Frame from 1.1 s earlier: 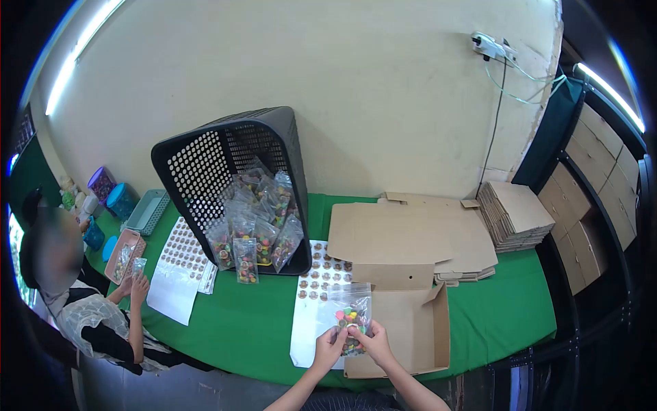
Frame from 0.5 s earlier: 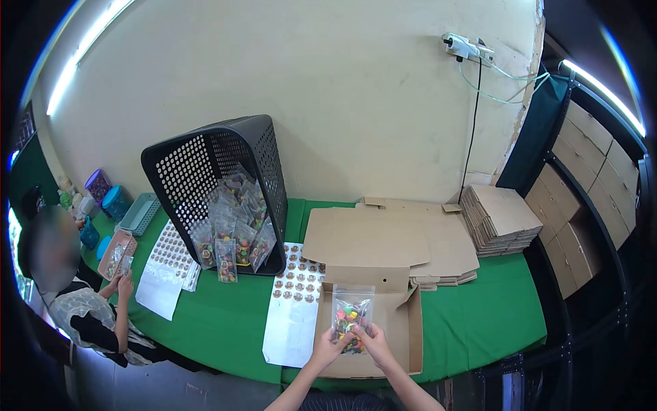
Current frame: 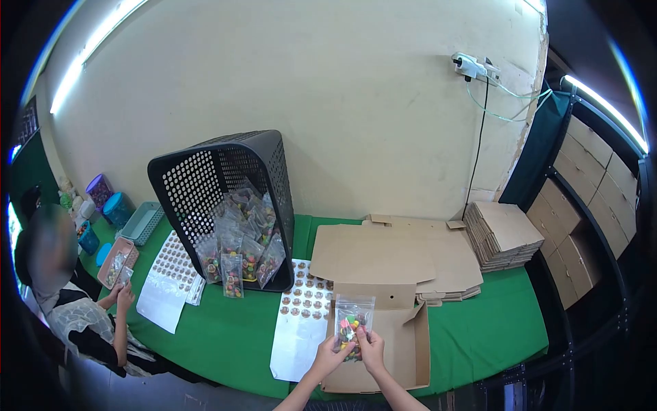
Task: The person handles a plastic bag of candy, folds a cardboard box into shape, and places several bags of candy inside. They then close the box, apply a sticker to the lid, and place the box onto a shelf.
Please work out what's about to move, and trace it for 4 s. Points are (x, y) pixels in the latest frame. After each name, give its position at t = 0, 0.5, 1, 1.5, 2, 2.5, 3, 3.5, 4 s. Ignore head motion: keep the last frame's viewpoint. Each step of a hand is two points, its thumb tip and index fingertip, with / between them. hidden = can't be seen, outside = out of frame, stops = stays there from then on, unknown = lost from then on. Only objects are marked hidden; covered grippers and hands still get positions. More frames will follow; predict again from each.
clear plastic bag of colorful candy: (353, 327) (339, 330) (338, 330) (337, 324) (344, 319) (341, 314) (345, 314) (343, 314) (348, 316)
left hand: (353, 343)/(350, 339) (337, 337)/(339, 340) (329, 336)/(332, 339) (334, 336)/(331, 336) (344, 335)/(344, 328) (336, 322)/(336, 323) (342, 321)/(340, 325) (339, 321)/(339, 323) (343, 327)/(341, 322)
right hand: (360, 330)/(354, 333) (346, 334)/(340, 337) (334, 343)/(334, 340) (338, 333)/(336, 330) (351, 321)/(347, 326) (342, 323)/(340, 321) (348, 319)/(344, 319) (343, 327)/(343, 322) (351, 333)/(349, 324)

